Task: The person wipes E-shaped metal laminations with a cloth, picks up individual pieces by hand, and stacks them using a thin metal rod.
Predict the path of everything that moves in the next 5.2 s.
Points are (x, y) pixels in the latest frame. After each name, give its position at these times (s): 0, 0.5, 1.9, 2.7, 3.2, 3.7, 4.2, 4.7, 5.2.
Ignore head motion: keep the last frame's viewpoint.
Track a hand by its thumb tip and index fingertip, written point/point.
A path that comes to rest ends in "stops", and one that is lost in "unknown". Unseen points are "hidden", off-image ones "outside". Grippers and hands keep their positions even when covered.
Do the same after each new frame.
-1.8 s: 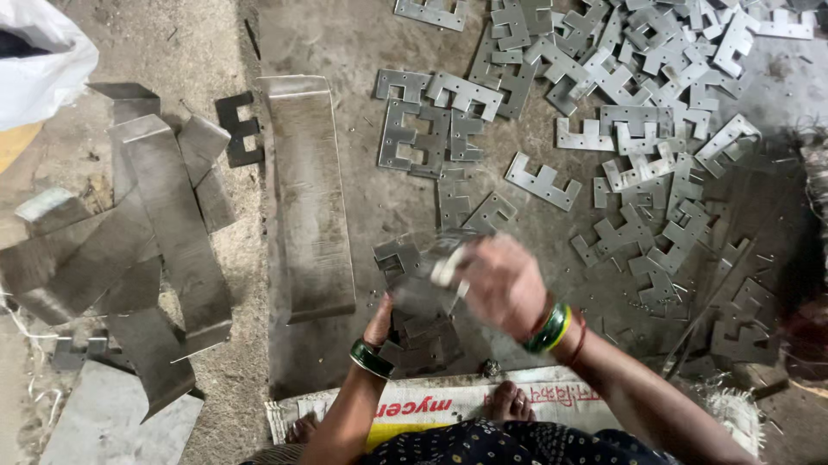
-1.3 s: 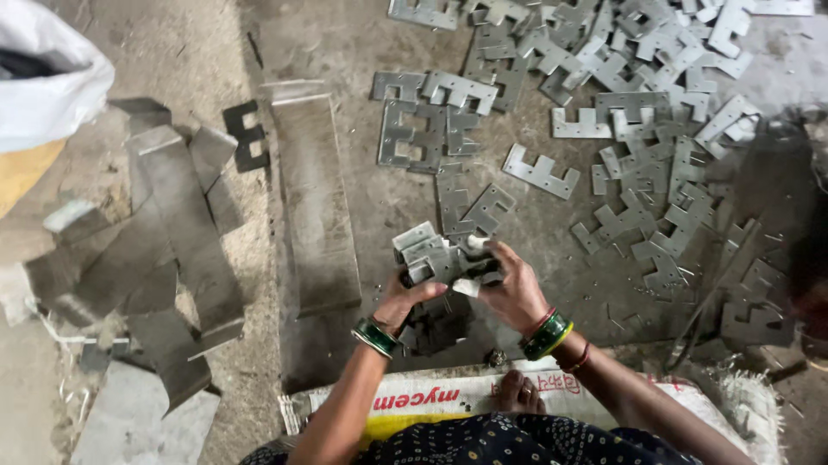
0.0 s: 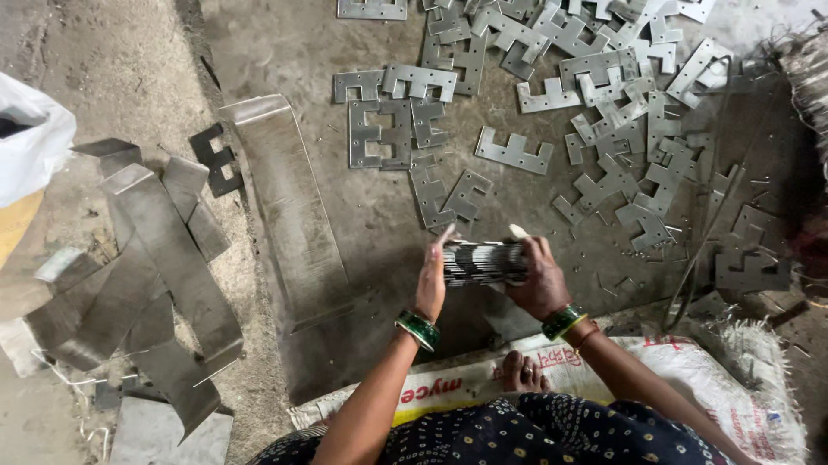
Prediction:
thick aligned stack of E-shaped laminations: (481, 262) (480, 266) (307, 175) (256, 128) stops
thin bent metal rod: (705, 239) (705, 239) (705, 239) (722, 198) (613, 179) (732, 384) (734, 361) (743, 448) (716, 433)
left hand: (435, 250)/(448, 230) (431, 251)/(444, 227) (312, 200)/(288, 165) (353, 294)/(343, 247) (355, 292)/(348, 245) stops
right hand: (493, 282)/(514, 233) (486, 288)/(513, 223) (532, 297)/(535, 251) (677, 242)/(709, 233) (558, 284)/(575, 259) (676, 416)/(710, 383) (657, 378)/(689, 348) (681, 435)/(718, 401) (659, 433)/(687, 418)

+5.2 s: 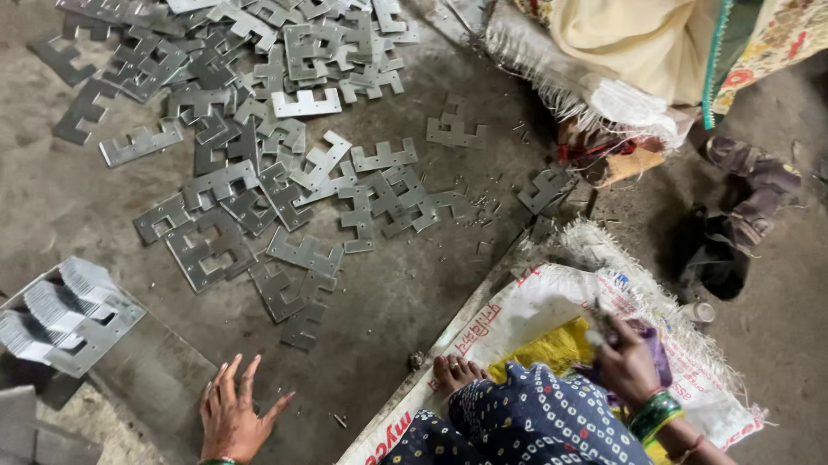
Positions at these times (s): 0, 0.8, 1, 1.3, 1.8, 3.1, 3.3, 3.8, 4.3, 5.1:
thin bent metal rod: (602, 316) (558, 302) (576, 255) (561, 297) (528, 185) hidden hidden hidden (513, 136) (513, 136)
scrap metal lamination pieces: hidden hidden (433, 217) (429, 213) (419, 210) outside outside hidden hidden hidden
left hand: (288, 397)/(254, 354) (315, 376)/(289, 342) (412, 303)/(397, 280) (426, 241)/(426, 236) (422, 236)/(421, 217) outside outside (266, 273)/(247, 276) (215, 245)/(180, 256) (240, 266)/(231, 279)
right hand: (590, 338)/(600, 313) (574, 333)/(571, 297) (585, 311)/(588, 282) (572, 335)/(574, 303) (536, 231)/(538, 206) (394, 192)/(398, 167) (397, 193)/(401, 164) (420, 202)/(432, 167) (410, 177)/(409, 165) (380, 188)/(360, 187)

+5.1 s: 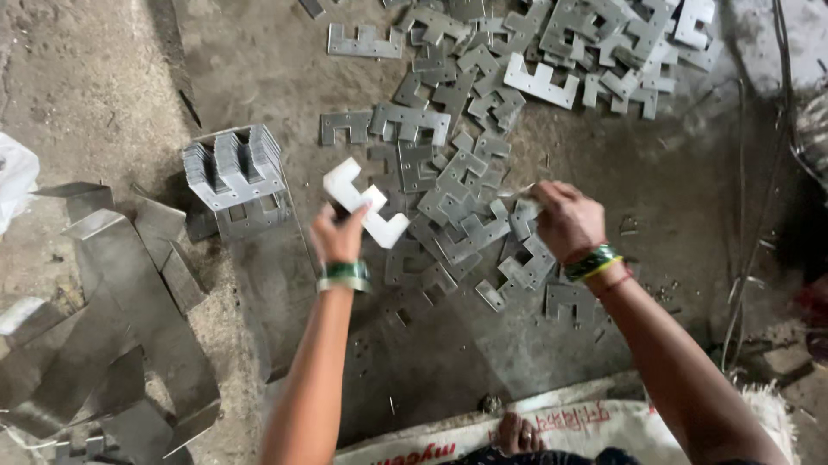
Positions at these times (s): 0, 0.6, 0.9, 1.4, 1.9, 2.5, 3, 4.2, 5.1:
loose bunch of E-shaped laminations: hidden hidden hidden (444, 295) (430, 302) (447, 309) (458, 313) (462, 321) (443, 331)
E-shaped metal lamination: (573, 301) (573, 301) (573, 301) (573, 301) (573, 301) (573, 301) (573, 301) (608, 297) (589, 364)
left hand: (375, 203)/(360, 208) (406, 283)/(370, 257) (407, 300)/(367, 276) (426, 271)/(429, 266) (432, 282)/(416, 269) (450, 284)/(450, 281) (439, 277)/(483, 287) (447, 295)/(476, 299) (412, 292)/(457, 301)
right hand: (547, 209)/(528, 196) (586, 249)/(576, 226) (590, 242)/(569, 222) (537, 287)/(527, 256) (514, 288)/(498, 263) (542, 243)/(526, 237) (590, 291)/(587, 252) (585, 294)/(587, 277) (550, 343)/(546, 326)

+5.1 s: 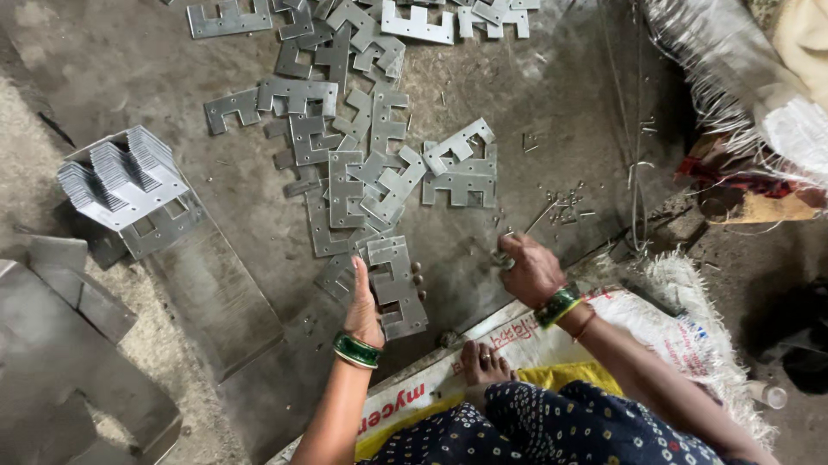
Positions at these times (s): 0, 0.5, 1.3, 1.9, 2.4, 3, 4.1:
loose bunch of E-shaped laminations: (393, 287) (384, 292) (380, 294) (398, 296) (449, 293) (431, 293) (395, 307)
E-shaped metal lamination: (502, 258) (478, 262) (531, 196) (545, 172) hidden hidden hidden
left hand: (352, 258)/(400, 257) (339, 263)/(393, 265) (334, 267)/(390, 267) (362, 267)/(406, 266) (432, 274)/(438, 269) (431, 288)/(434, 278) (391, 303)/(387, 285)
right hand: (498, 272)/(491, 258) (479, 281)/(498, 251) (534, 204)/(542, 195) (565, 183)/(556, 153) (478, 149)/(453, 129) (505, 138)/(494, 113) (474, 165)/(460, 134)

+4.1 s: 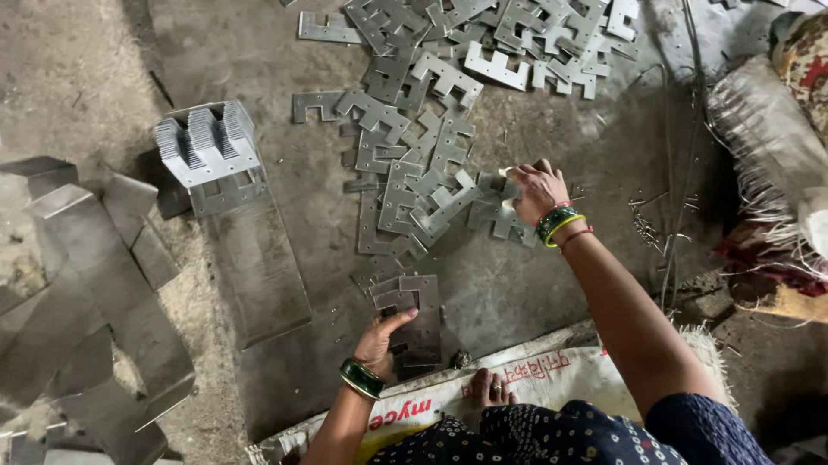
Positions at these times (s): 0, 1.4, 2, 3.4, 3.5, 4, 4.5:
loose bunch of E-shaped laminations: (411, 320) (422, 319) (405, 314) (407, 305) (405, 303) (380, 310) (386, 323)
E-shaped metal lamination: (502, 217) (455, 266) hidden hidden hidden hidden hidden
E-shaped metal lamination: (444, 204) (444, 204) (444, 204) (444, 204) (444, 204) (437, 225) hidden
left hand: (409, 314)/(407, 298) (393, 293)/(422, 293) (380, 290)/(402, 284) (377, 284)/(387, 285) (360, 289)/(385, 280) (326, 292)/(366, 282) (340, 293)/(378, 288)
right hand: (514, 204)/(507, 173) (474, 266)/(464, 229) (506, 223)/(520, 205) (479, 263)/(483, 241) (441, 286)/(447, 246) (463, 217)/(442, 202) (438, 212)/(400, 196)

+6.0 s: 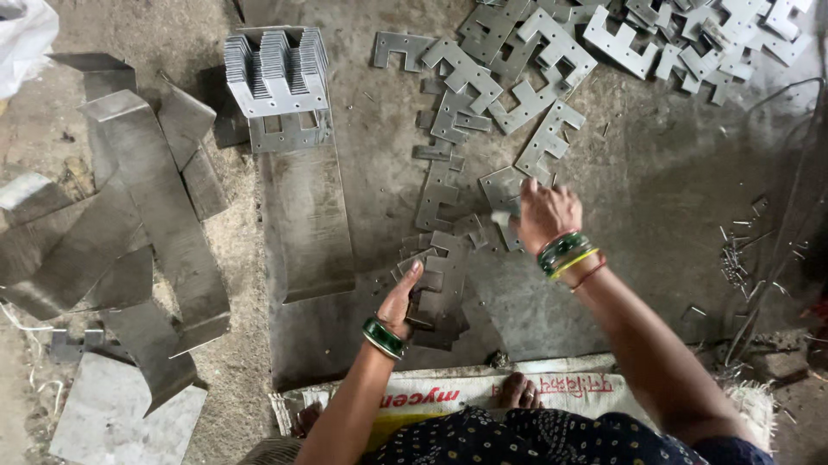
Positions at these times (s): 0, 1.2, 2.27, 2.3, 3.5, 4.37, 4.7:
loose bunch of E-shaped laminations: (437, 291) (398, 293) (321, 278) (323, 278) (448, 280) (432, 281) (443, 279)
left hand: (413, 262)/(435, 266) (367, 281)/(396, 273) (297, 280)/(312, 265) (298, 282)/(314, 265) (405, 257)/(452, 249) (431, 282)/(439, 257) (434, 262)/(437, 255)
right hand: (508, 213)/(525, 182) (484, 220)/(469, 193) (441, 339)/(431, 330) (440, 332)/(431, 319) (493, 246)/(490, 211) (535, 122)/(521, 100) outside

